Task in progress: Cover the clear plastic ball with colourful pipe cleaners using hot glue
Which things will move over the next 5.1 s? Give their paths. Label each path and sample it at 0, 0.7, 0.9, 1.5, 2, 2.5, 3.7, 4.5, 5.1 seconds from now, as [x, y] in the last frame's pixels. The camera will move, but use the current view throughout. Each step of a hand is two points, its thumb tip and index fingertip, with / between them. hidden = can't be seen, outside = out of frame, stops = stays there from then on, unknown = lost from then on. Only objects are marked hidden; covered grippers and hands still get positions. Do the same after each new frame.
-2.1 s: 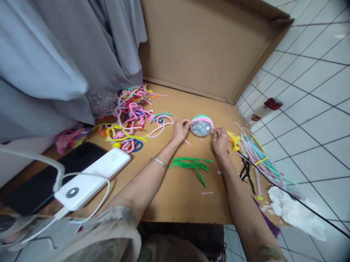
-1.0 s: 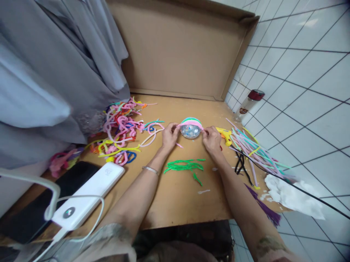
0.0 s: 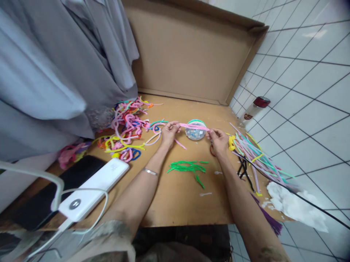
left hand: [180, 124]/[178, 124] [181, 124]/[180, 123] [181, 124]/[179, 124] [181, 119]/[179, 124] [182, 123]/[182, 124] [182, 127]/[183, 128] [189, 128]/[186, 131] [187, 128]/[183, 128] [187, 128]/[183, 127]
right hand: [209, 130]/[209, 130] [209, 129]/[212, 129] [209, 130]/[212, 129] [212, 124]/[216, 125] [211, 125]/[214, 127] [209, 131]/[207, 131] [209, 134]/[207, 134] [206, 132]/[205, 132] [202, 132]/[203, 133]

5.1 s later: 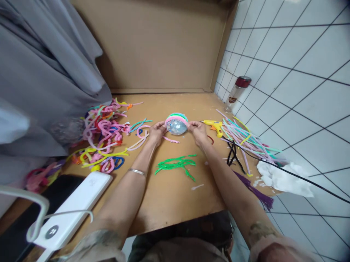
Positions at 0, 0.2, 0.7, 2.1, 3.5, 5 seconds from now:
right hand: [186, 125]/[188, 126] [184, 126]/[185, 127] [186, 127]/[186, 126] [188, 130]/[190, 123] [190, 128]/[193, 121] [186, 127]/[187, 128]

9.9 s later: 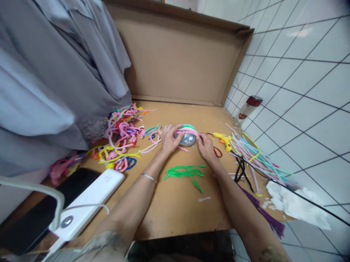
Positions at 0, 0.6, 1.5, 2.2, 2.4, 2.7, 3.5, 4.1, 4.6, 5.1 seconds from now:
clear plastic ball partly covered with blue and green pipe cleaners: [187, 135] [188, 136] [188, 136] [187, 135] [187, 134] [184, 127] stops
doubled pink pipe cleaner strand: [188, 130] [189, 132] [189, 130] [188, 134] [189, 136] [196, 130] [191, 148] [186, 149] [189, 150] [186, 153]
left hand: [185, 132]/[184, 127] [185, 132]/[185, 131] [183, 131]/[182, 130] [179, 132]/[179, 129] [178, 135]/[179, 129] [189, 141]/[190, 138] [184, 134]/[185, 138] [194, 138]/[192, 143] [197, 141]/[196, 145] [195, 138]/[196, 144]
right hand: [197, 137]/[196, 139] [199, 135]/[198, 139] [198, 135]/[198, 136] [200, 136]/[199, 137] [201, 136]/[202, 138] [210, 132]/[212, 137] [204, 141]/[209, 142] [197, 133]/[199, 138] [197, 134]/[199, 139] [193, 136]/[197, 141]

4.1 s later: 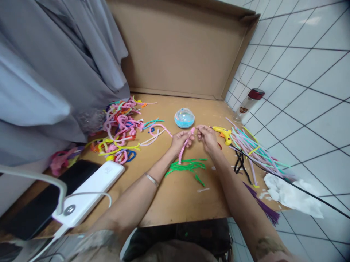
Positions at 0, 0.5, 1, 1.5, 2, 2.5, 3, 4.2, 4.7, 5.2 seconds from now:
clear plastic ball partly covered with blue and green pipe cleaners: [184, 118] [184, 118] [184, 118] [184, 118] [184, 118] [186, 118] [190, 123] [191, 131] stops
doubled pink pipe cleaner strand: [186, 142] [186, 142] [183, 146] [180, 145] [179, 136] [202, 114] [200, 110] [177, 125] stops
single curved pink pipe cleaner: [165, 128] [165, 128] [165, 128] [165, 128] [165, 128] [165, 128] [165, 128] [169, 131] [176, 122] [178, 121]
left hand: [194, 131]/[192, 136] [197, 134]/[196, 138] [194, 131]/[196, 138] [195, 132]/[193, 137] [191, 132]/[189, 133] [181, 106]/[178, 107] [193, 126]/[185, 115] [169, 132]/[172, 131] [177, 124]/[182, 125] [175, 122]/[178, 121]
right hand: [197, 127]/[199, 131] [197, 127]/[199, 132] [192, 129]/[197, 135] [195, 126]/[196, 134] [198, 130]/[199, 130] [211, 127]/[214, 126] [209, 126]/[213, 125] [203, 127]/[204, 125] stops

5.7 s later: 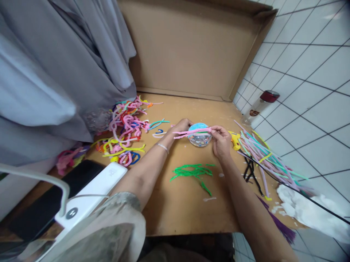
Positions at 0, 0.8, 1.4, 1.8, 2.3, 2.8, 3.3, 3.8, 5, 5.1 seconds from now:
doubled pink pipe cleaner strand: [194, 132] [201, 125] [219, 149] [236, 156] stops
single curved pink pipe cleaner: [173, 126] hidden hidden [189, 121] [189, 121] [189, 121] [189, 121] [188, 124] stops
left hand: [194, 130]/[193, 133] [198, 134]/[194, 120] [202, 141]/[194, 121] [204, 141]/[199, 123] [203, 142]/[197, 122] [198, 133]/[195, 122] [184, 120]/[184, 116] [181, 131]/[186, 131] [184, 128]/[186, 124] [184, 128]/[187, 124]
right hand: [211, 131]/[211, 129] [213, 128]/[216, 126] [222, 131]/[224, 132] [212, 138]/[210, 138] [208, 140]/[208, 140] [213, 137]/[210, 133] [195, 140]/[202, 123] [197, 137]/[208, 122] stops

